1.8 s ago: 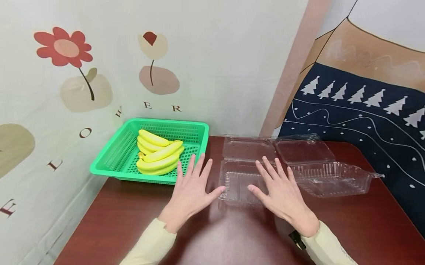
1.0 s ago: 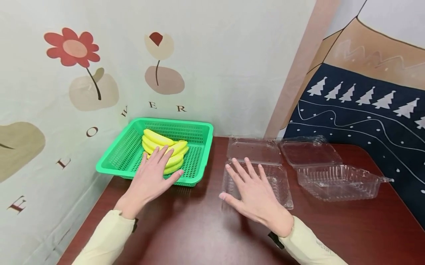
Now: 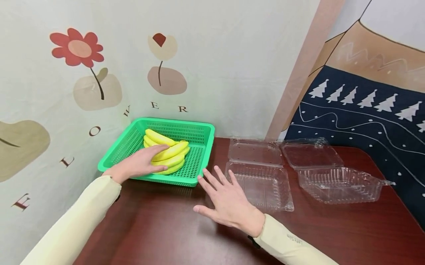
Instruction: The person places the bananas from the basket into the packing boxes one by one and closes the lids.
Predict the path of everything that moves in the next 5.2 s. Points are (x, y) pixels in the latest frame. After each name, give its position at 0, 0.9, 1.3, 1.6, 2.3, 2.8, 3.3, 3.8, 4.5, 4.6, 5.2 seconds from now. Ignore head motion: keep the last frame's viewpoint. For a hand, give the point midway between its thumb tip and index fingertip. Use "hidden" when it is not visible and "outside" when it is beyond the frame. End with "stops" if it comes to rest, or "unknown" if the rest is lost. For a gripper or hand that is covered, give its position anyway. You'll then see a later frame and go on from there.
bunch of yellow bananas: (169, 158) (171, 157) (171, 156) (170, 151) (182, 144) (211, 150) (235, 158) (256, 169) (265, 182) (265, 183) (262, 188)
left hand: (162, 157) (163, 158) (161, 155) (158, 151) (168, 147) (199, 154) (222, 162) (246, 174) (257, 185) (257, 185) (255, 189)

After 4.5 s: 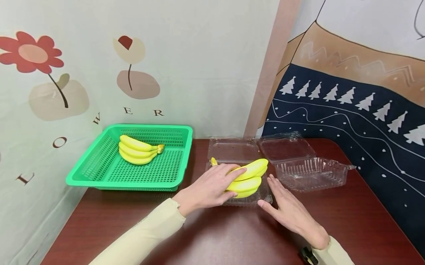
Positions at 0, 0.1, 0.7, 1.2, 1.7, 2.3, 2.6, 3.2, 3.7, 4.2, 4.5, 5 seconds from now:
bunch of yellow bananas: (242, 180) (243, 180) (240, 185) (239, 186) (238, 187) (237, 189) (237, 189) (231, 190) stops
left hand: (236, 183) (236, 183) (235, 187) (233, 187) (232, 189) (231, 189) (232, 190) (226, 171) (212, 159) (206, 155) stops

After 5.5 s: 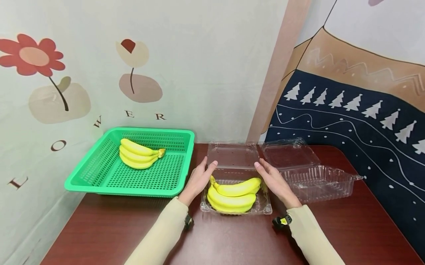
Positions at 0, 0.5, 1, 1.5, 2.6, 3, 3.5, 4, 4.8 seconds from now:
clear plastic clamshell box: (234, 179) (235, 177) (235, 176) (234, 179) (234, 188) (234, 192) stops
left hand: (205, 159) (202, 156) (202, 155) (201, 155) (194, 166) (195, 172) (196, 174) (196, 183) (198, 203)

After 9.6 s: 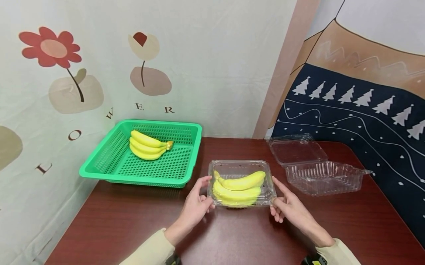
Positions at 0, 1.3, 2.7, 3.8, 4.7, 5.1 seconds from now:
bunch of yellow bananas: (238, 189) (238, 189) (238, 189) (238, 189) (237, 179) (236, 174)
clear plastic clamshell box: (240, 183) (241, 183) (240, 182) (241, 183) (239, 173) (238, 169)
left hand: (205, 189) (205, 190) (204, 188) (217, 193) (217, 183) (217, 178)
right hand: (266, 190) (266, 190) (266, 189) (262, 189) (258, 178) (256, 173)

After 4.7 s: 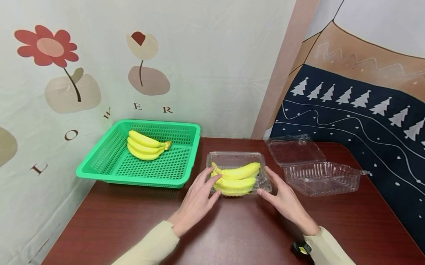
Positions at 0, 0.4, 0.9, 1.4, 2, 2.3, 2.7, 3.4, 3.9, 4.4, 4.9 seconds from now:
bunch of yellow bananas: (235, 180) (234, 174) (234, 170) stops
clear plastic clamshell box: (238, 174) (236, 169) (235, 164) stops
clear plastic clamshell box: (313, 168) (313, 168) (313, 168) (313, 168) (313, 168) (313, 168) (313, 168) (314, 169) (307, 173) (303, 177) (301, 179)
left hand: (215, 184) (215, 179) (214, 173) (216, 176) (223, 182) (235, 185) (258, 191) (302, 193) (296, 202) (288, 215) (283, 220)
right hand: (256, 179) (255, 173) (252, 168) (255, 173) (280, 174) (313, 165) (349, 156) (357, 167) (343, 179) (339, 190) (336, 192)

